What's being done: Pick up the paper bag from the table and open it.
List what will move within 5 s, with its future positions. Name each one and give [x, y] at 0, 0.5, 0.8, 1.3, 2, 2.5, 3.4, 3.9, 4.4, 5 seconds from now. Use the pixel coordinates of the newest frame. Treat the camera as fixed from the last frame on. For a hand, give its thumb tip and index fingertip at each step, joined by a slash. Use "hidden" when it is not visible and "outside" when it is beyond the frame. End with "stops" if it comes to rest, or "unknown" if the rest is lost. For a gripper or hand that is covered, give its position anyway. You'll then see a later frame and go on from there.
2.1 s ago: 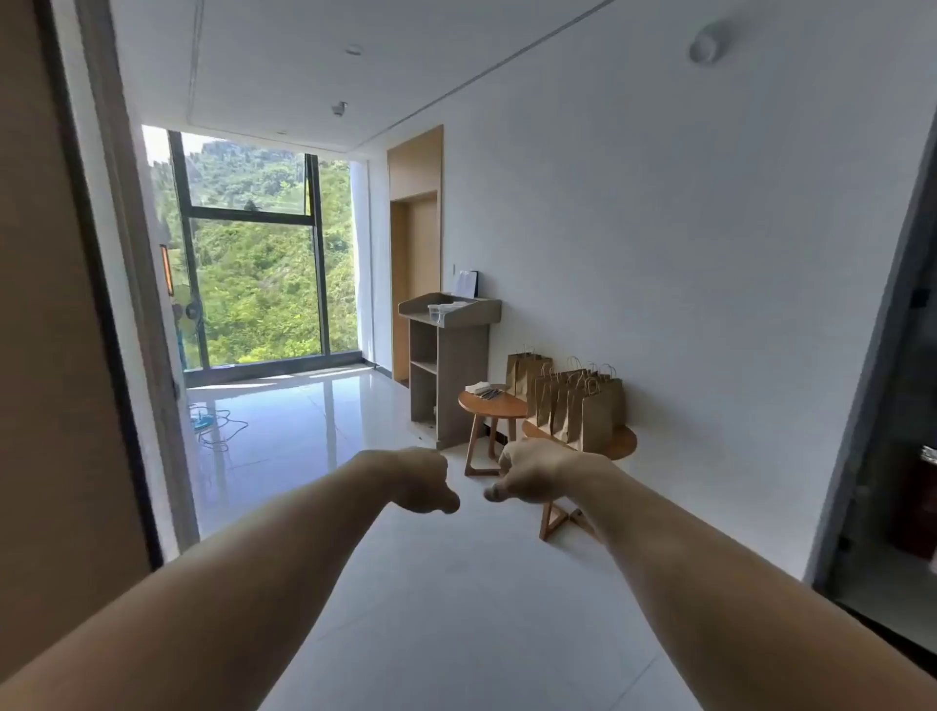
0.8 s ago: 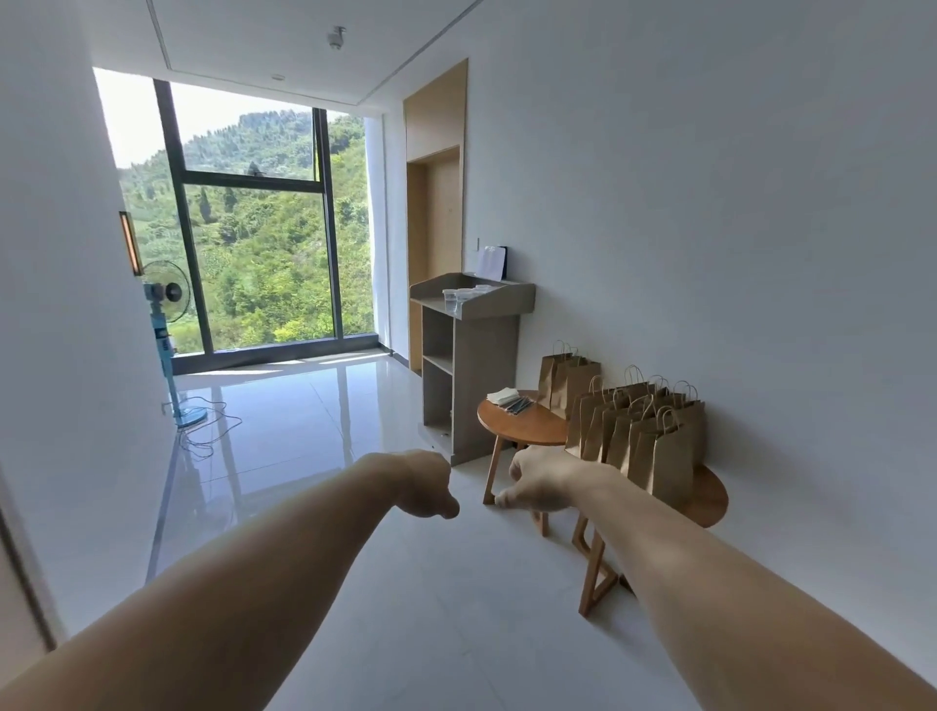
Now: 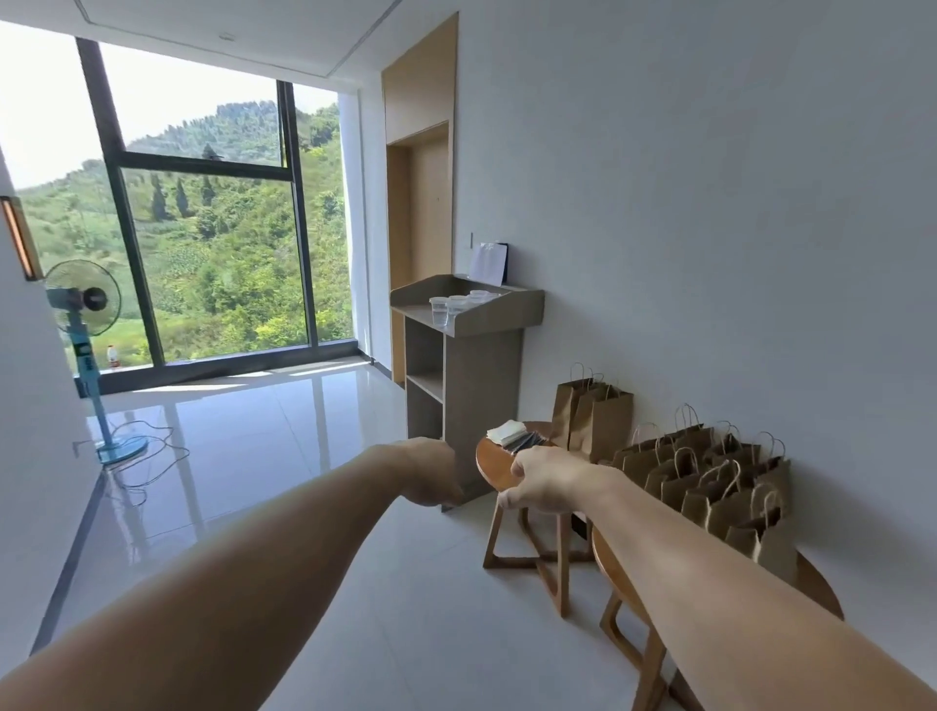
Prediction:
brown paper bag: [603, 422] [603, 422] [603, 422] [603, 422] [603, 422] [603, 422] [599, 409] [567, 416] [561, 427] [558, 425]
left hand: [458, 489]/[446, 477] [464, 394]/[452, 394] [454, 364]/[446, 365] [485, 347]/[482, 344] [544, 343]/[547, 340] [575, 365]/[580, 366] [588, 383]/[589, 384] [559, 395]/[557, 385] [549, 407]/[551, 407] [550, 413]/[560, 402]
right hand: [495, 497]/[511, 480] [487, 400]/[499, 399] [475, 366]/[487, 365] [501, 348]/[511, 346] [553, 345]/[563, 349] [584, 373]/[590, 376] [606, 404]/[603, 403] [571, 408]/[572, 414] [564, 422]/[563, 428] [560, 418]/[571, 428]

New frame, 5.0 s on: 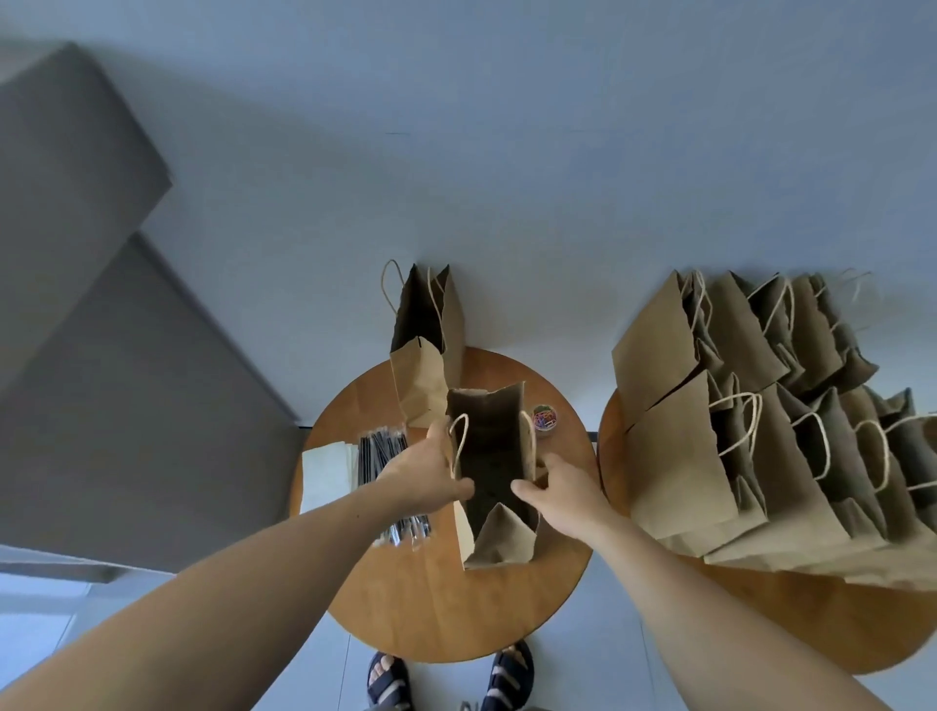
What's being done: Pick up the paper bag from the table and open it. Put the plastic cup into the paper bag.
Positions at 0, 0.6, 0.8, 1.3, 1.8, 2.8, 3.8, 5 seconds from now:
clear lidded plastic cup: outside outside outside outside outside outside [375, 351] [426, 304]
left hand: [478, 480]/[454, 415] [400, 332]/[373, 300] [279, 287]/[243, 245] outside outside outside [399, 373]/[378, 289] [414, 194]/[428, 227]
right hand: [511, 478]/[528, 464] [428, 364]/[447, 312] [318, 318]/[338, 260] outside outside outside [419, 352]/[428, 289] [413, 335]/[455, 236]

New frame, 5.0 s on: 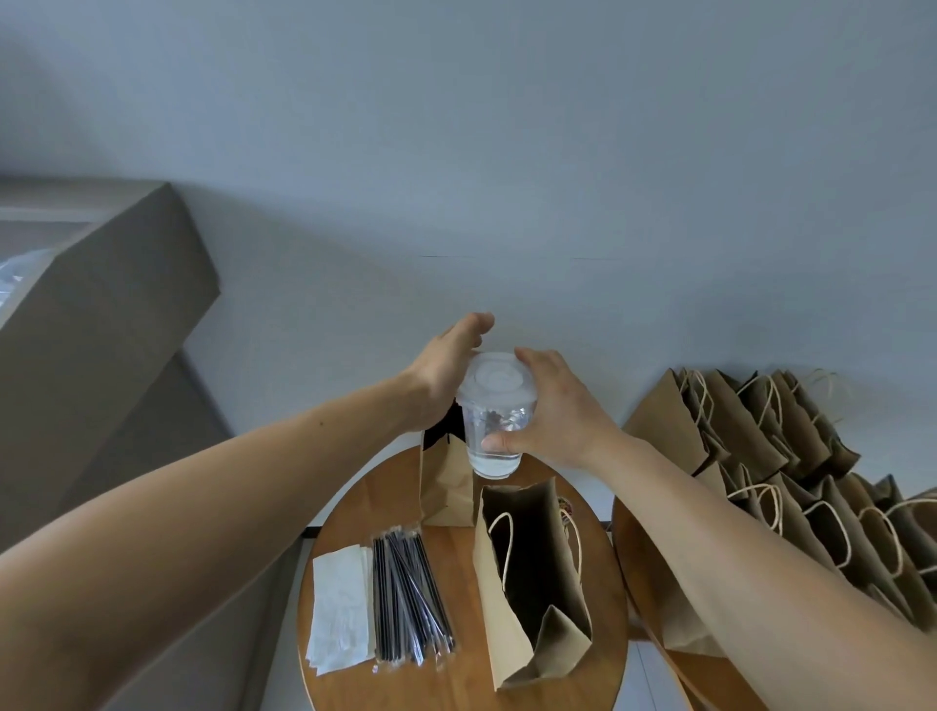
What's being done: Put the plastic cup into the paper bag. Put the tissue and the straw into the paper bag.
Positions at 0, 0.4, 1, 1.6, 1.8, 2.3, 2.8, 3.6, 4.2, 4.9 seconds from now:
brown paper bag: [530, 583] [530, 583] [533, 583] [540, 601] [541, 594] [527, 573] [539, 570] [528, 584] stops
clear lidded plastic cup: [496, 412] [497, 415] [527, 457] [514, 548] [518, 558] [500, 576] [505, 585] [518, 578] stops
left hand: [488, 319]/[490, 343] [502, 341]/[510, 371] [514, 584]/[479, 543] [468, 601]/[481, 622] [468, 597]/[478, 615] [469, 598]/[475, 613] [481, 587]/[482, 607] [375, 556]/[371, 530] [297, 596]/[300, 590] [312, 591]/[312, 584]
right hand: [481, 440]/[512, 350] [485, 441]/[507, 357] [519, 480]/[537, 396] [510, 574]/[508, 494] [519, 584]/[507, 499] [504, 600]/[499, 538] [510, 610]/[506, 553] [422, 511]/[426, 515] [355, 604]/[373, 615] [365, 608]/[364, 612]

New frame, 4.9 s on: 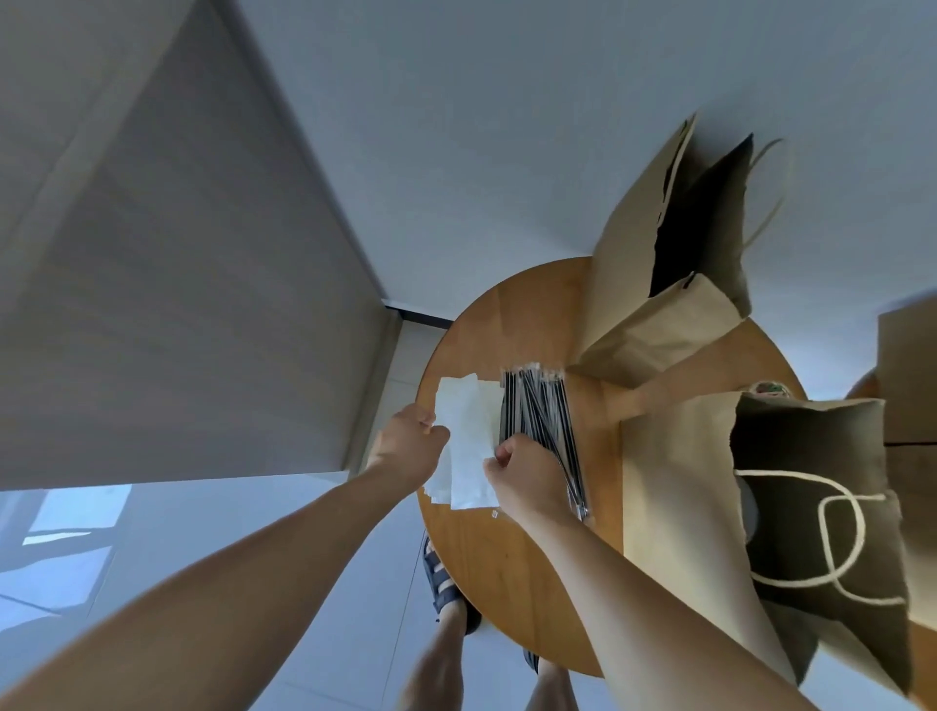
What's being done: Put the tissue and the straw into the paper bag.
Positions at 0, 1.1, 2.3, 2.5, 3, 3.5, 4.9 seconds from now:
white tissue: [474, 443] [462, 442] [482, 431] [482, 427] [651, 315] outside [709, 509]
wrapped black straw: hidden hidden [553, 439] [548, 419] [636, 335] outside [699, 512]
left hand: [434, 429]/[431, 415] [429, 452]/[424, 436] [480, 412]/[473, 414] [472, 404]/[470, 406] [665, 312]/[651, 296] outside [675, 504]/[690, 531]
right hand: [493, 459]/[494, 466] [472, 467]/[485, 466] [556, 456]/[560, 455] [555, 444]/[554, 456] [599, 382]/[601, 384] outside [698, 489]/[700, 504]

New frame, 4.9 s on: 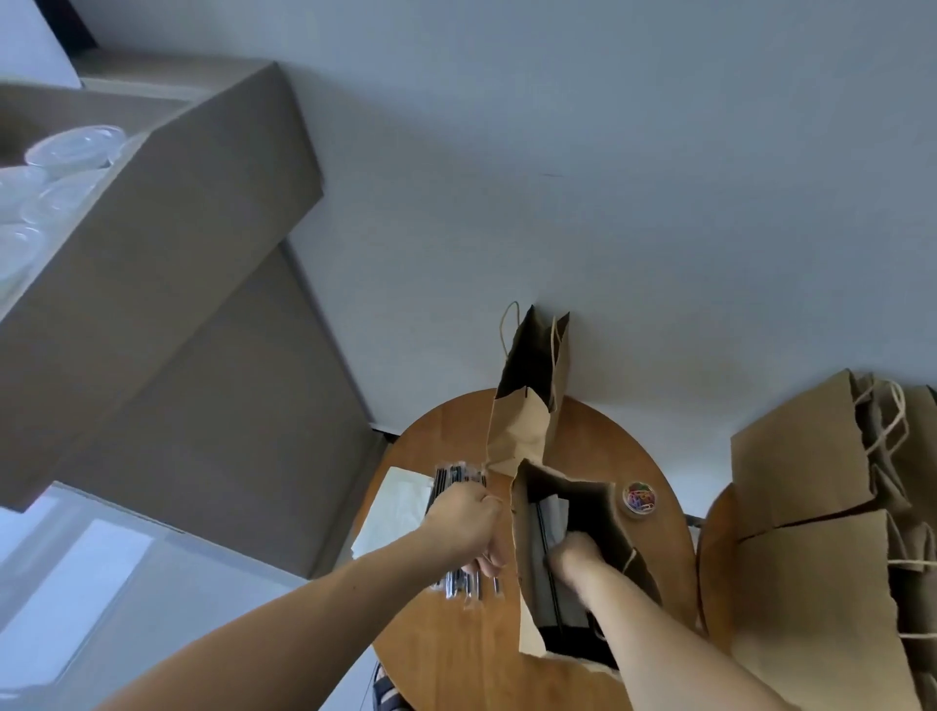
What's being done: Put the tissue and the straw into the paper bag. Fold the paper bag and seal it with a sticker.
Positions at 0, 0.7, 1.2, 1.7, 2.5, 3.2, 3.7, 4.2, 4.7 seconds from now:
brown paper bag: [577, 569] [595, 576] [569, 558] [566, 562] [573, 570] [562, 576] [570, 567] [579, 571] [580, 568]
white tissue: [555, 561] [583, 571] [583, 571] hidden hidden hidden hidden hidden hidden
wrapped black straw: [548, 563] [575, 573] hidden hidden hidden hidden hidden hidden hidden
left hand: [480, 515]/[495, 539] [548, 510]/[533, 498] [575, 571]/[556, 547] [601, 621]/[563, 563] [546, 561]/[538, 562] [556, 555]/[543, 556] [558, 547]/[538, 548] [570, 526]/[561, 530] [565, 517]/[555, 525]
right hand: [554, 549]/[551, 559] [585, 494]/[605, 472] [623, 522]/[618, 532] [596, 560]/[571, 552] [624, 580]/[627, 556] [604, 586]/[618, 586] [631, 543]/[630, 521] [660, 500]/[651, 506] [646, 503]/[639, 491]

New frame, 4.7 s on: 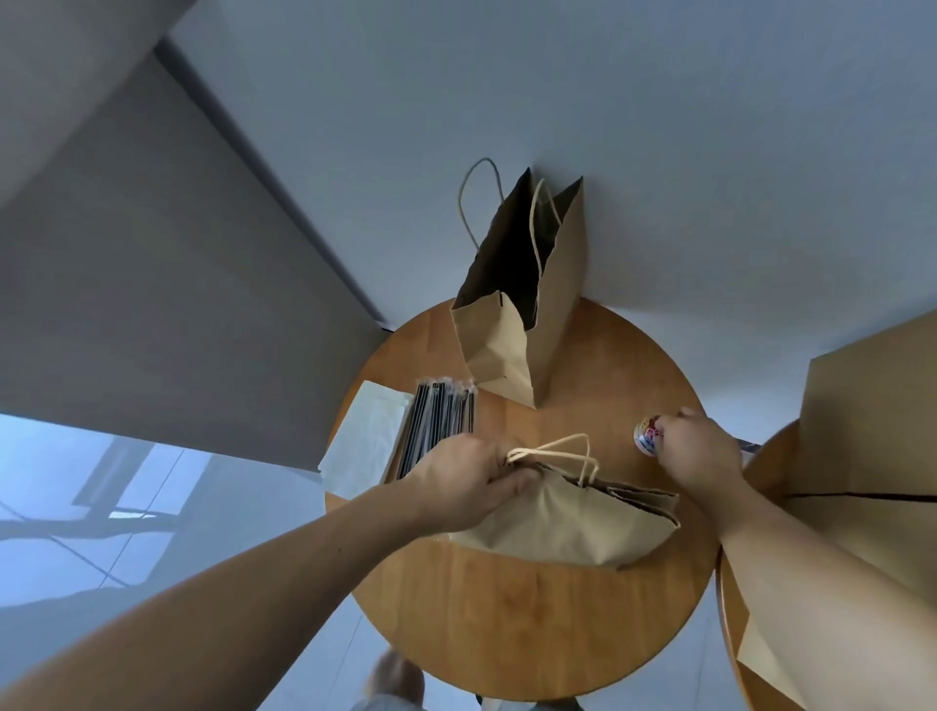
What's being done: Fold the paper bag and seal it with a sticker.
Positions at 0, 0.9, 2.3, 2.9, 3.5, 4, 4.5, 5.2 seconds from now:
brown paper bag: [564, 517] [555, 537] [527, 548] [523, 546] [528, 549] [536, 541] [550, 550] [79, 539]
small paper clip: hidden [655, 431] [561, 494] [553, 492] [559, 500] [564, 506] [570, 509] outside
left hand: [533, 471]/[522, 477] [532, 484]/[520, 482] [547, 490]/[535, 491] [535, 487]/[518, 502] [539, 496]/[518, 505] [464, 530]/[466, 484] [444, 512]/[453, 529] outside
right hand: [669, 440]/[664, 424] [637, 445]/[652, 407] [562, 482]/[560, 477] [553, 488]/[545, 480] [541, 502]/[553, 486] [612, 535]/[650, 453] [640, 543]/[656, 511] [263, 392]/[291, 387]

